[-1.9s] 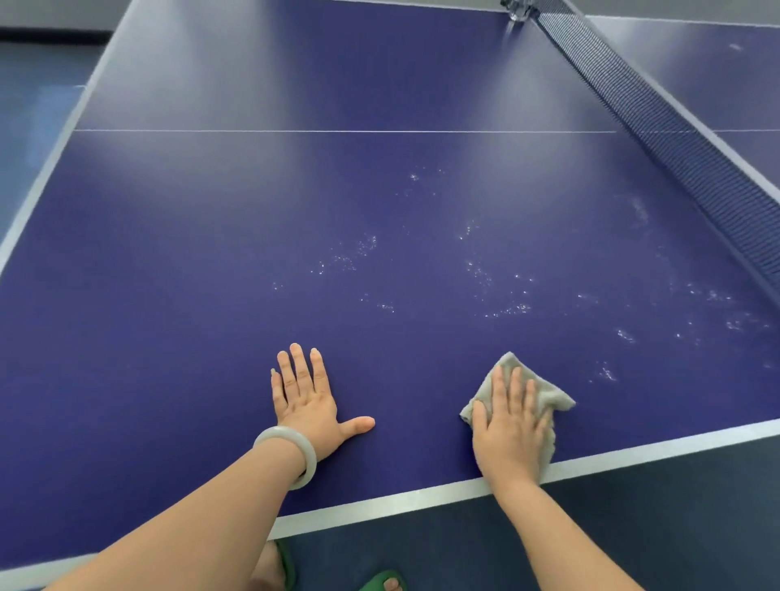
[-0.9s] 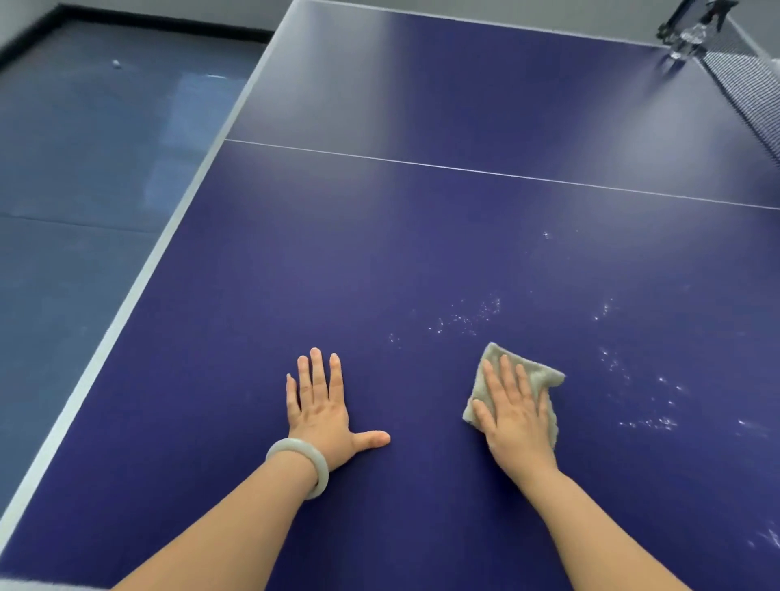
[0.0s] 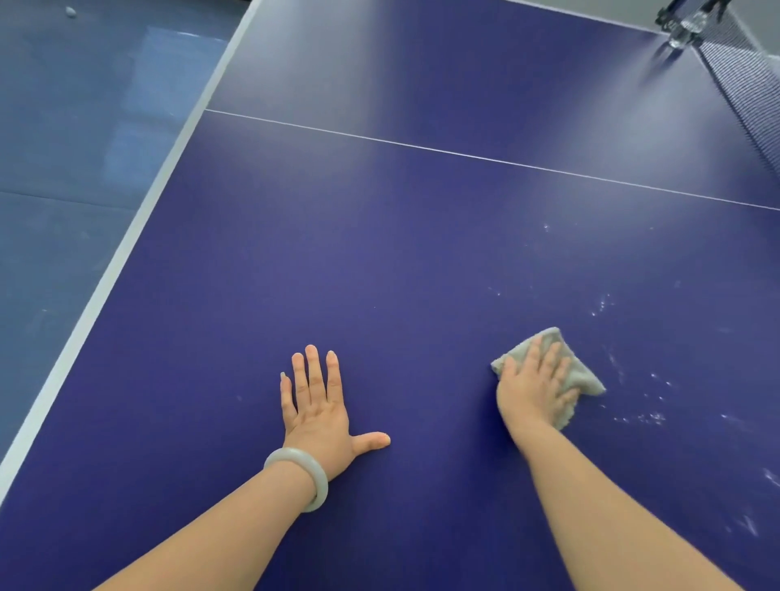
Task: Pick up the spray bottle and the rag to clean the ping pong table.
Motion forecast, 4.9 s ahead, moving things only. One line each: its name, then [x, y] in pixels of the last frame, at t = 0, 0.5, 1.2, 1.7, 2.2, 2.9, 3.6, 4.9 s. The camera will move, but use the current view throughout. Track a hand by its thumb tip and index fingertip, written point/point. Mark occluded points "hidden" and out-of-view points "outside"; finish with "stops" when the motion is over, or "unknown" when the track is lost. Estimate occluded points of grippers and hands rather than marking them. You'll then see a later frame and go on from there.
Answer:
grey cleaning rag: [547, 375] [621, 438] [635, 472] [649, 433] [707, 404] [723, 394] [630, 468] [743, 565]
left hand: [394, 429]/[322, 351] [395, 431]/[327, 350] [527, 404]/[480, 364] [521, 402]/[480, 368] [525, 405]/[478, 368] [524, 406]/[477, 368] [521, 407]/[477, 370] [622, 440]/[601, 398]
right hand: [513, 360]/[544, 341] [587, 418]/[620, 401] [600, 473]/[612, 430] [618, 432]/[630, 395] [671, 393]/[694, 369] [689, 378]/[714, 363] [596, 470]/[610, 427] [704, 570]/[709, 516]

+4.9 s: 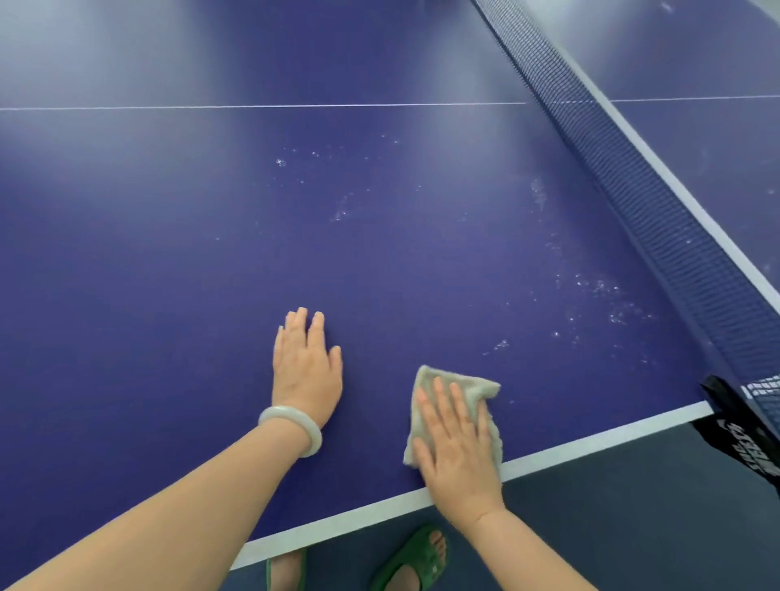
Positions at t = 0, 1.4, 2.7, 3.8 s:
grey cleaning rag: [453, 420] [568, 326] [485, 362] [589, 419]
left hand: [334, 343]/[313, 310] [385, 344]/[347, 316] stops
right hand: [421, 436]/[429, 388] [540, 324]/[553, 296] [459, 372]/[467, 334] [557, 415]/[578, 386]

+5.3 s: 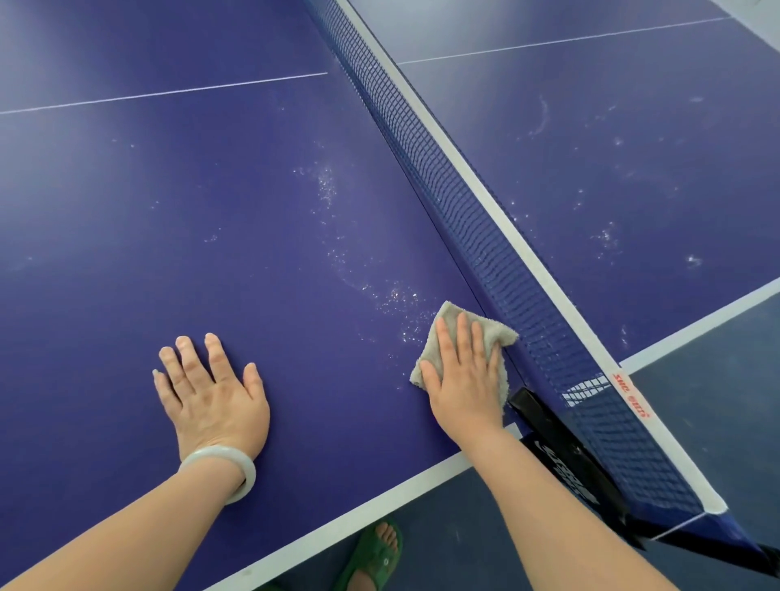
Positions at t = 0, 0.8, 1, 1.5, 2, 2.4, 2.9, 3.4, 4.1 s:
grey cleaning rag: [464, 353] [472, 392] [472, 392] [461, 410] [475, 437] [441, 390] [455, 386] [559, 439] [474, 362]
right hand: [429, 359]/[448, 317] [442, 368]/[481, 344] [442, 370]/[477, 340] [435, 388]/[469, 357] [449, 424]/[473, 388] [406, 376]/[424, 329] [449, 390]/[459, 375] [551, 452]/[570, 440] [479, 369]/[484, 361]

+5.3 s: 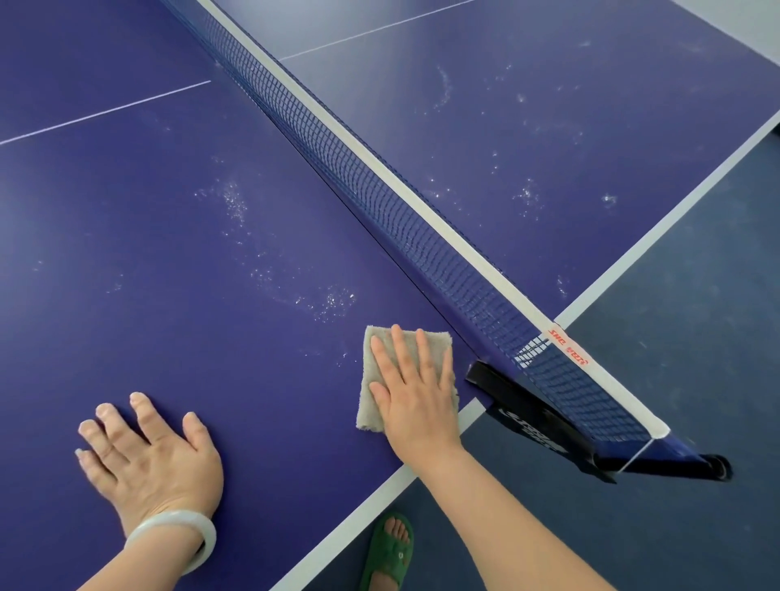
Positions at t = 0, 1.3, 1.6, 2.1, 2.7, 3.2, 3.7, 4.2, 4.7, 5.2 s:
grey cleaning rag: [407, 379] [301, 361] [367, 290] [321, 265] [315, 259] [334, 230] [302, 204] [272, 170] [238, 129] [219, 109]
left hand: [182, 418]/[127, 404] [185, 416]/[127, 399] [182, 417]/[127, 399] [174, 413]/[141, 412] [147, 313]/[80, 318] [147, 316]/[83, 322] [137, 311]/[84, 321] [138, 303]/[95, 329] stops
right hand: [380, 380]/[385, 340] [270, 368]/[279, 321] [341, 289]/[360, 253] [297, 268]/[305, 236] [296, 270]/[292, 233] [295, 236]/[312, 206] [272, 212]/[272, 186] [241, 171]/[245, 143] [213, 127]/[210, 105] [195, 108]/[200, 82]

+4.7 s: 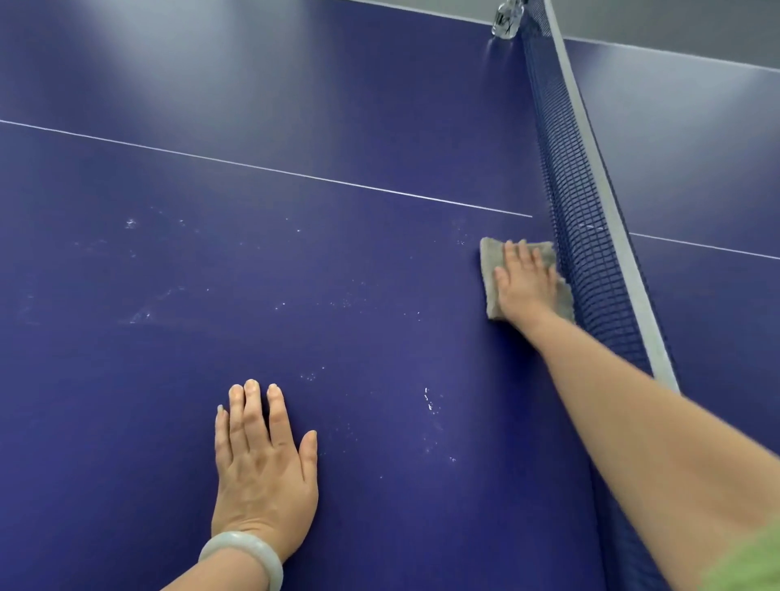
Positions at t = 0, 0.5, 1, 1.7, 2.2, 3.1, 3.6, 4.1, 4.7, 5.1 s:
grey cleaning rag: [524, 280] [520, 248] [433, 270] [524, 400] [468, 432] outside outside [402, 559] [411, 520] [301, 521]
left hand: [308, 422]/[268, 400] [305, 424]/[266, 402] [308, 430]/[268, 399] [307, 430]/[266, 386] [255, 543]/[253, 462] [251, 548]/[250, 464] [251, 549]/[250, 468] [252, 549]/[251, 465] [247, 539]/[245, 463] [118, 419]/[80, 378]
right hand: [503, 266]/[515, 242] [500, 238]/[522, 216] [406, 265]/[408, 235] [493, 376]/[520, 347] [437, 414]/[459, 373] outside/[535, 545] outside/[486, 560] [365, 549]/[382, 483] [373, 500]/[409, 450] [255, 519]/[295, 453]

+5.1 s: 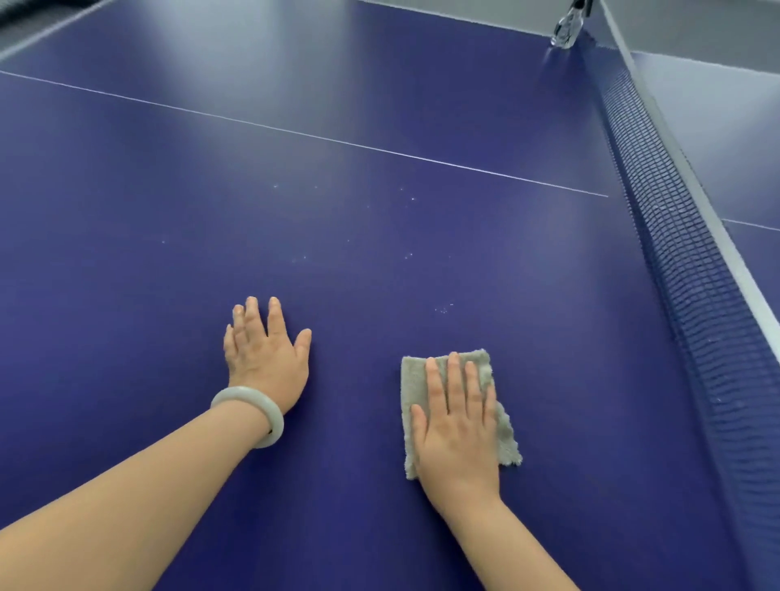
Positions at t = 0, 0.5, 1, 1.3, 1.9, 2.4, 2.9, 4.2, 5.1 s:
grey cleaning rag: [456, 412] [433, 333] [439, 301] [503, 264] [413, 354] [430, 434] [370, 355] [386, 172] [299, 229]
left hand: [302, 329]/[267, 298] [298, 327]/[263, 297] [298, 328]/[263, 297] [298, 326]/[262, 296] [296, 329]/[261, 300] [298, 330]/[260, 300] [227, 291]/[218, 258] [231, 247]/[195, 236] [231, 248]/[189, 224]
right hand: [423, 405]/[439, 365] [405, 324]/[419, 290] [413, 297]/[419, 261] [480, 251]/[499, 232] [385, 353]/[390, 315] [401, 420]/[429, 387] [340, 342]/[370, 312] [364, 162]/[386, 149] [266, 224]/[282, 194]

